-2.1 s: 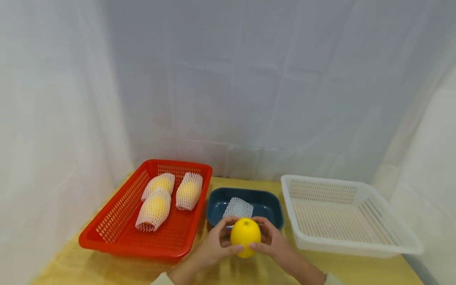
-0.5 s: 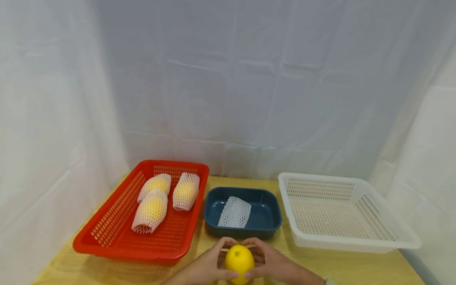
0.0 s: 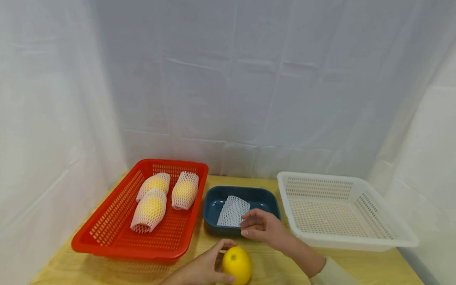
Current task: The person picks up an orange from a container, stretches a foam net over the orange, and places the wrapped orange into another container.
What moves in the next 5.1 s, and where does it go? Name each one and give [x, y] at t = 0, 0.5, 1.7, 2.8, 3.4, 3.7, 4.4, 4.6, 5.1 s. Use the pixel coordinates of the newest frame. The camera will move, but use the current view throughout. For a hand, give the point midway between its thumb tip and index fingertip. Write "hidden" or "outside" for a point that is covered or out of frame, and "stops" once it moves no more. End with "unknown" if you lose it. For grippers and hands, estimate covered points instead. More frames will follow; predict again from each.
white foam net sleeve: [233, 211] [233, 211] [229, 212] [234, 208] [241, 197] [242, 205] [240, 224] [231, 230] [219, 244]
left hand: [230, 254] [230, 256] [230, 257] [230, 258] [221, 226] [219, 212] [222, 216] [225, 215] unknown
right hand: [237, 222] [229, 202] [225, 214] [235, 203] [239, 193] [242, 202] [242, 210] [243, 199] [233, 219]

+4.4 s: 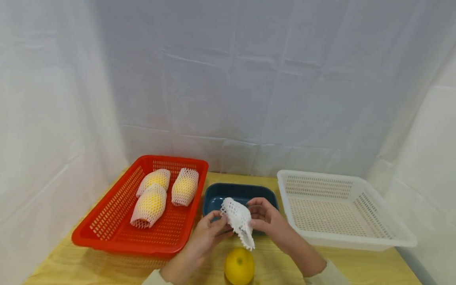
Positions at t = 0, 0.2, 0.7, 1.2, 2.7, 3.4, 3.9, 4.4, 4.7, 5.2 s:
orange: [239, 267] [239, 267] [239, 267] [239, 267] [242, 269] [237, 270] [239, 265] [245, 238] [240, 238] [240, 237]
white foam net sleeve: [238, 221] [229, 227] [217, 241] [229, 224] [238, 259] [233, 260] [237, 258] [242, 230] [240, 230] [239, 228]
right hand: [241, 208] [242, 197] [232, 217] [242, 219] [244, 256] [242, 251] [241, 244] [247, 221] [243, 223] [246, 221]

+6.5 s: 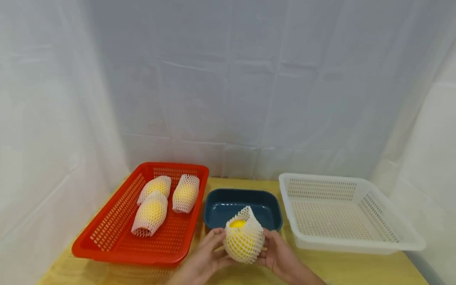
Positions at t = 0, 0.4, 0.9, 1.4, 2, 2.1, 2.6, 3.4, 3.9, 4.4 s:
white foam net sleeve: [244, 237] [245, 240] [247, 243] [246, 245] [245, 244] [245, 245] [245, 244] [244, 242] [244, 242] [240, 247]
right hand: [248, 227] [249, 227] [248, 226] [247, 228] [247, 226] [246, 228] [246, 229] [247, 227] [244, 230] [241, 236]

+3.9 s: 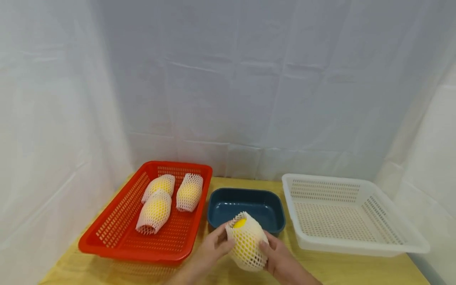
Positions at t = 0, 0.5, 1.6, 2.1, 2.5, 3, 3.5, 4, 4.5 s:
orange: [247, 241] [243, 245] [244, 254] [246, 257] [245, 253] [245, 248] [242, 247] [223, 229] [181, 192]
white foam net sleeve: [247, 241] [243, 246] [245, 254] [247, 256] [247, 253] [246, 250] [244, 248] [226, 232] [181, 194]
left hand: [230, 225] [233, 230] [231, 235] [234, 238] [233, 234] [234, 231] [234, 230] [215, 216] [180, 182]
right hand: [248, 230] [244, 235] [244, 237] [245, 241] [248, 234] [249, 234] [247, 228] [233, 218] [186, 218]

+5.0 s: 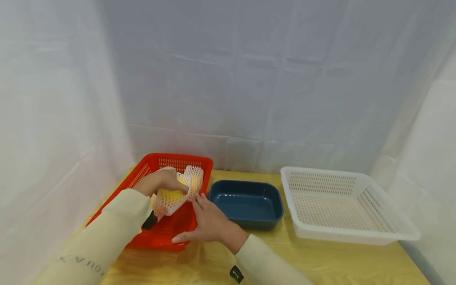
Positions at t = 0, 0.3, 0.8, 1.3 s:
orange: [172, 193] [176, 205] [180, 212] [178, 213]
white foam net sleeve: [172, 196] [176, 207] [180, 215] [178, 216]
left hand: [178, 184] [180, 191] [182, 199] [182, 196]

